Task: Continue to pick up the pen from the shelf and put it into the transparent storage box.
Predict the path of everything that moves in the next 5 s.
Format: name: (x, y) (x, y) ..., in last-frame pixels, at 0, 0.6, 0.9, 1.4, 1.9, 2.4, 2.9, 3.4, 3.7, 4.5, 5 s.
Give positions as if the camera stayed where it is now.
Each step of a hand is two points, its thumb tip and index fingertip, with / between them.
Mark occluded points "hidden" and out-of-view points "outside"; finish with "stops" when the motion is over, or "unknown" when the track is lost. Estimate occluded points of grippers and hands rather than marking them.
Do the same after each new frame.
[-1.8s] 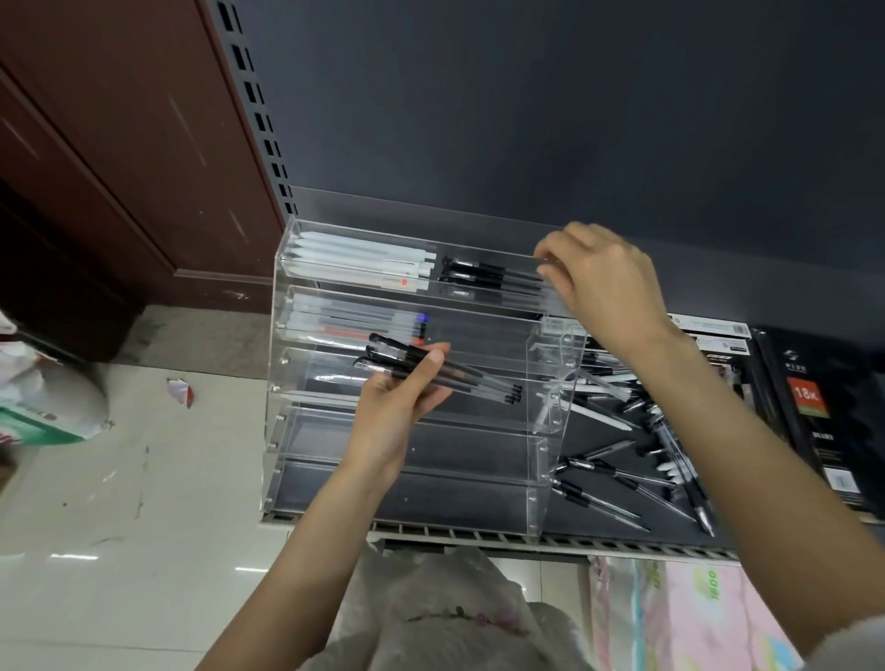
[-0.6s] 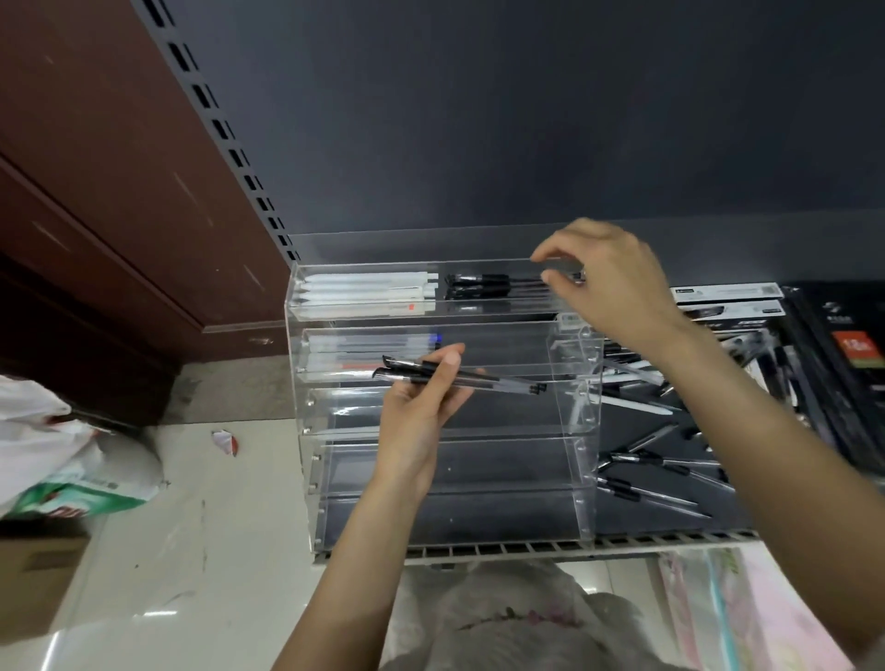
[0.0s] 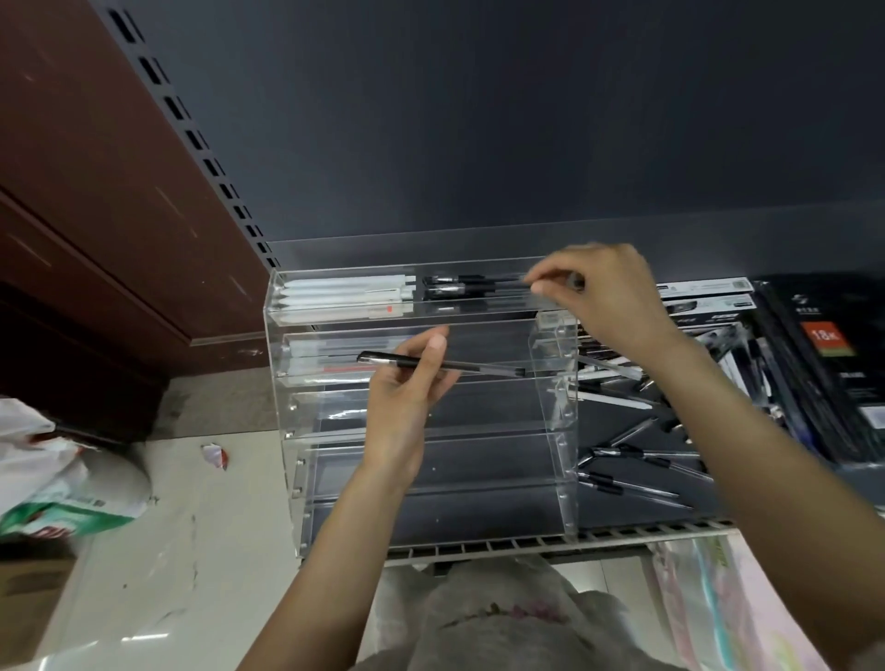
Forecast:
small bunch of black gel pens: (440, 364) (441, 353) (495, 267) (483, 287) stops
large bunch of black gel pens: hidden hidden hidden hidden hidden hidden hidden (704, 446) (718, 432) (682, 423) (705, 403)
left hand: (441, 339)/(451, 332) (448, 330)/(452, 336) (434, 287)/(428, 273) (425, 290)/(437, 277) (442, 301)/(447, 292) (659, 426)/(673, 407) (645, 499)/(627, 416) (671, 460)/(644, 404) (679, 453)/(676, 388) (661, 428)/(654, 390) (649, 413)/(644, 388)
right hand: (530, 284)/(524, 280) (481, 351)/(474, 341) (547, 276)/(537, 271) (536, 269)/(525, 270) (534, 287)/(516, 293) (740, 450)/(724, 420) (741, 496)/(729, 456) (736, 470)/(729, 425) (743, 458)/(740, 420) (716, 454)/(718, 434) (770, 409)/(767, 407)

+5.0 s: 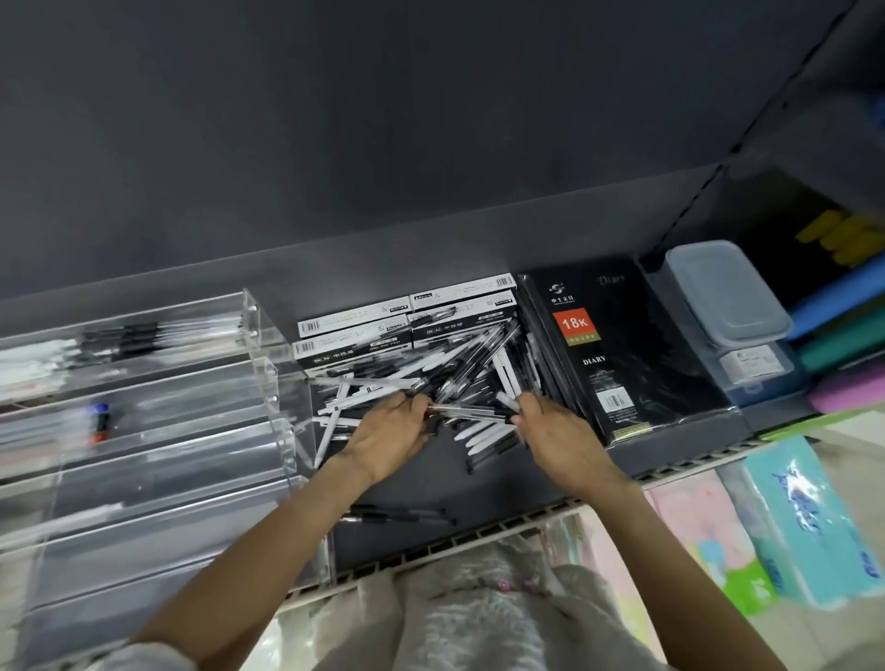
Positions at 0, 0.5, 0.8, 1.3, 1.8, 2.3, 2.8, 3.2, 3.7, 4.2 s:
large bunch of black gel pens: (463, 412) (493, 354) (447, 366) (425, 394) (425, 429) (427, 443) (431, 468) (431, 466) (420, 479) (432, 405)
clear pen with frosted cap: hidden (534, 372) (488, 408) (496, 401) (496, 401) (456, 403) (446, 439) (433, 446) (423, 432) (416, 401)
left hand: (426, 428)/(424, 401) (410, 360)/(409, 350) (405, 326)/(420, 334) (405, 339)/(416, 348) (433, 366)/(434, 385) (460, 391)/(472, 403) (466, 416)/(478, 438) (476, 436)/(477, 437) (440, 412)/(460, 414) (416, 378)/(435, 365)
right hand: (513, 411)/(518, 407) (515, 378)/(511, 390) (466, 375)/(457, 381) (467, 372)/(450, 376) (471, 352)/(447, 363) (450, 364)/(454, 345) (446, 386)/(421, 383) (439, 380)/(434, 378) (512, 284)/(511, 290) (473, 383)/(478, 385)

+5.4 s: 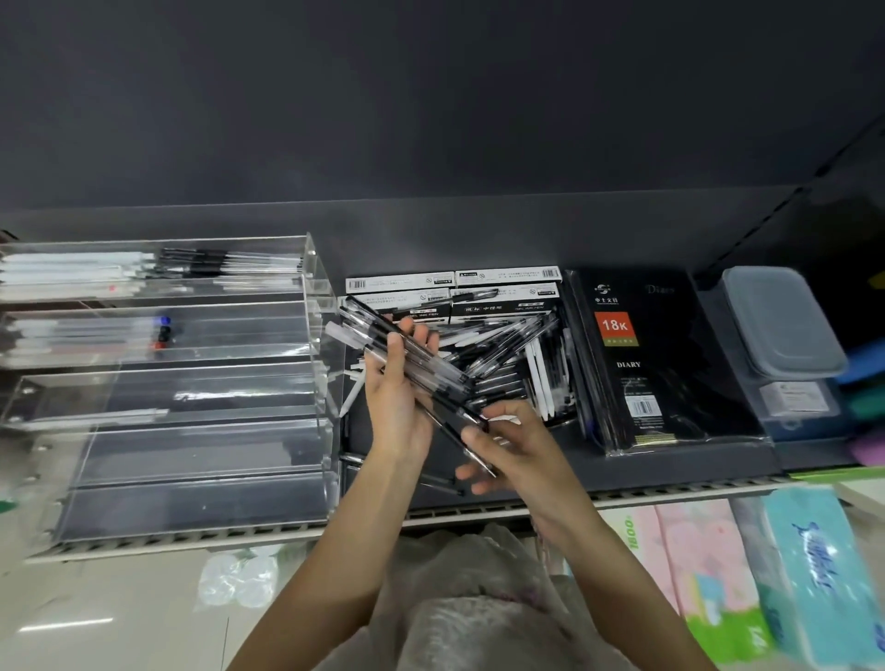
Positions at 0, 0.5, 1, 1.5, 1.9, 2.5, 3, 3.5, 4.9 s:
large bunch of black gel pens: (408, 367) (451, 378) (500, 394) (502, 408) (410, 401) (195, 469) (69, 448) (58, 407) (94, 392)
clear pen with black grip: hidden hidden hidden hidden hidden (212, 446) (80, 403) (228, 338) (232, 341)
clear pen with frosted cap: (383, 360) (437, 373) (484, 400) (484, 420) (395, 431) (191, 497) (35, 472) (28, 436) (63, 408)
left hand: (398, 334)/(406, 320) (451, 365)/(464, 351) (506, 379)/(518, 373) (510, 392)/(522, 377) (415, 388)/(418, 365) (239, 458)/(260, 449) (88, 435)/(101, 423) (66, 395)/(85, 379) (105, 371)/(116, 359)
right hand: (463, 431)/(477, 415) (558, 375)/(556, 376) (497, 335)/(499, 330) (477, 361)/(484, 332) (490, 382)/(472, 382) (253, 461)/(257, 469) (136, 422)/(133, 412) (270, 327)/(257, 320) (287, 326)/(274, 335)

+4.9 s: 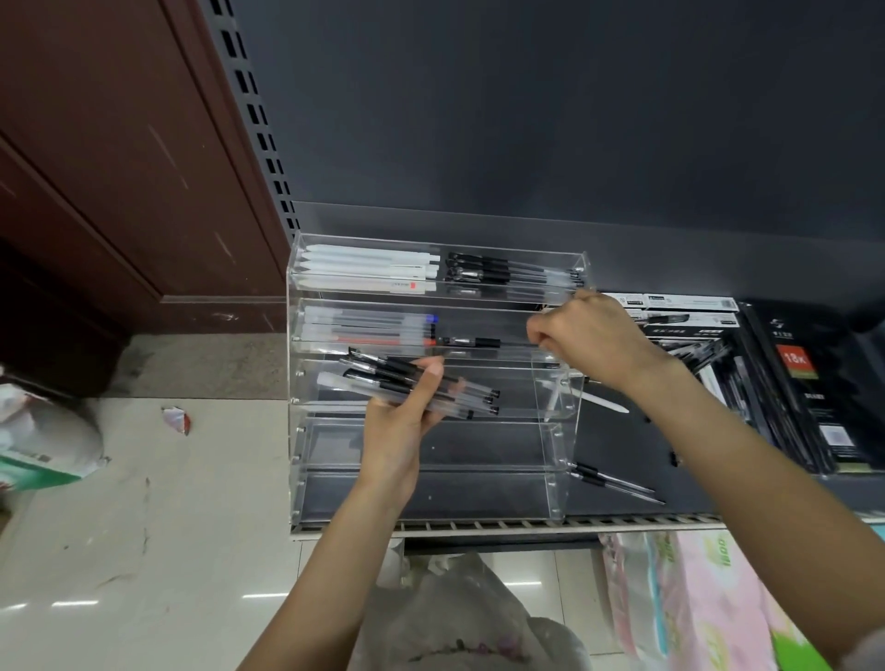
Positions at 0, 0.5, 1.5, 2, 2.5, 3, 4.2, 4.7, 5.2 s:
large bunch of black gel pens: (422, 383) (431, 382) (421, 388) (443, 390) (430, 390) (441, 385) (509, 334) stops
clear pen with black grip: (491, 343) (469, 342) hidden hidden hidden hidden hidden hidden hidden
clear pen with frosted cap: (394, 396) (406, 393) (397, 395) (418, 388) (407, 390) (413, 385) (402, 405) (370, 414) (372, 321)
left hand: (437, 364)/(437, 354) (451, 361)/(456, 352) (438, 363)/(443, 355) (461, 362)/(468, 351) (444, 357)/(447, 361) (458, 359)/(452, 357) (425, 374)/(434, 390) (399, 375)/(414, 393) (298, 341)/(269, 307)
right hand: (551, 334)/(544, 342) (466, 388)/(461, 370) (530, 325)/(517, 319) (539, 345)/(531, 336) (585, 354)/(565, 353) (483, 381)/(480, 373) (531, 337)/(505, 343) (435, 410)/(429, 390) (437, 317)/(432, 315)

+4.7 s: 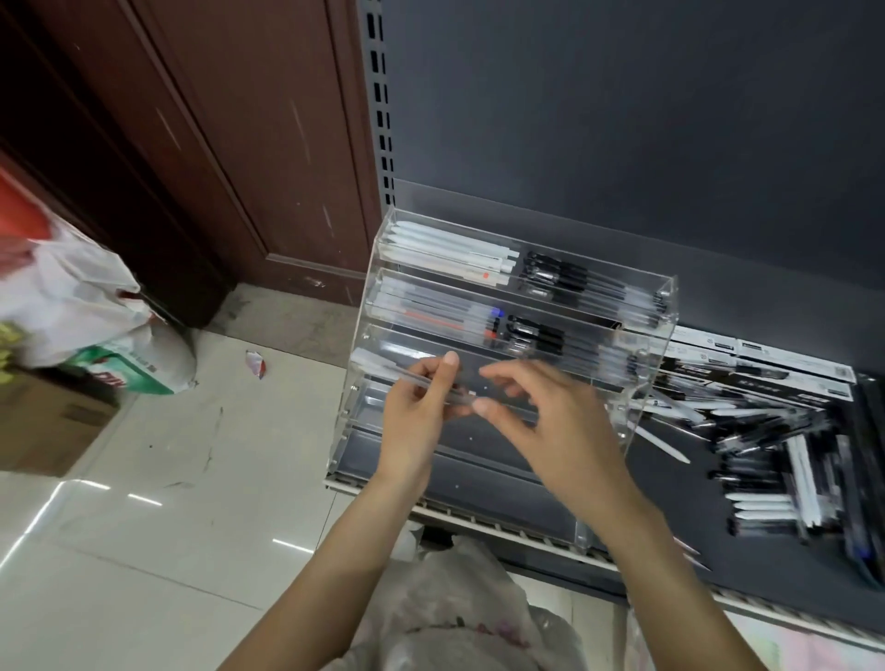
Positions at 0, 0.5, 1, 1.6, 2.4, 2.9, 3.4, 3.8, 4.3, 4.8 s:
clear pen with frosted cap: (418, 383) (440, 301) (434, 298) hidden hidden hidden hidden hidden hidden hidden
bunch of white pens: hidden hidden hidden (653, 428) (683, 444) (690, 445) (688, 452) (691, 452) (692, 453) (668, 451)
black-capped gel pen: hidden hidden hidden hidden hidden hidden hidden hidden (669, 514) (648, 513)
left hand: (453, 355)/(463, 376) (370, 304)/(353, 268) (388, 300)/(384, 273) (689, 521)/(705, 450) (657, 501)/(652, 428) (667, 478)/(656, 443) (669, 474)/(652, 444) (669, 478)/(656, 439) (649, 474)/(659, 432) (641, 470)/(642, 406)
right hand: (480, 393)/(478, 375) (502, 310)/(498, 307) (491, 302)/(486, 300) (694, 567)/(721, 514) (680, 486)/(696, 453) (686, 493)/(699, 466) (690, 484)/(695, 458) (693, 481)/(698, 455) (670, 513)/(668, 500) (654, 526)/(648, 513)

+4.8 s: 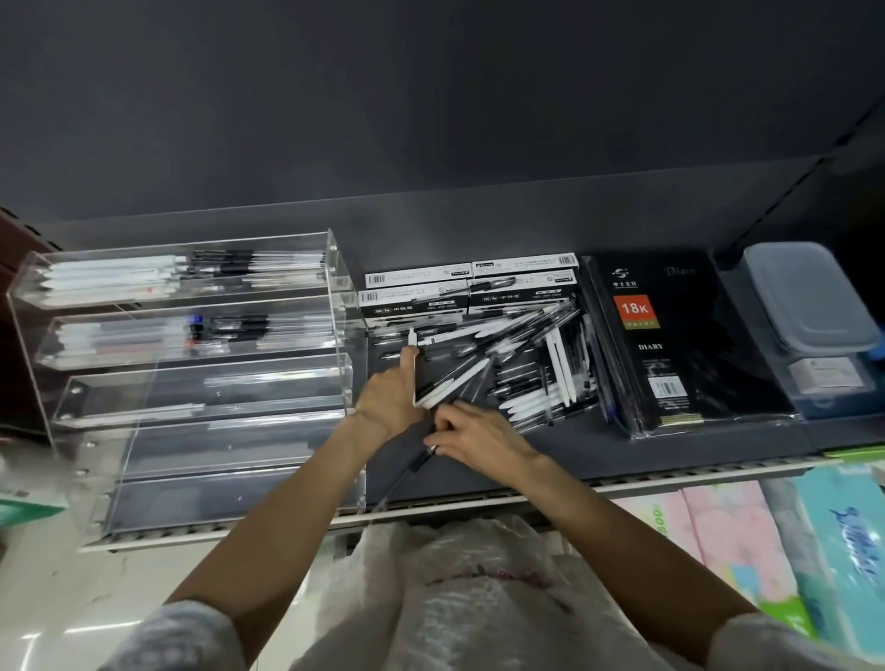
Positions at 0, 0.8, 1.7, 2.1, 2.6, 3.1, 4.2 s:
bunch of white pens: (429, 387) (430, 395) (470, 388) (465, 383) (477, 396) (475, 413) (394, 374)
black-capped gel pen: (431, 450) (450, 392) (495, 405) (492, 397) (501, 391) (499, 406) (402, 367)
left hand: (424, 412)/(412, 354) (423, 420)/(410, 419) (493, 396)/(511, 400) (491, 385)/(513, 385) (506, 407)/(534, 393) (506, 424)/(528, 415) (426, 365)/(436, 345)
right hand: (440, 460)/(430, 449) (448, 402)/(441, 397) (452, 344)/(436, 338) (478, 346)/(469, 330) (479, 338)/(468, 319) (454, 356)/(437, 336) (452, 401)/(455, 387)

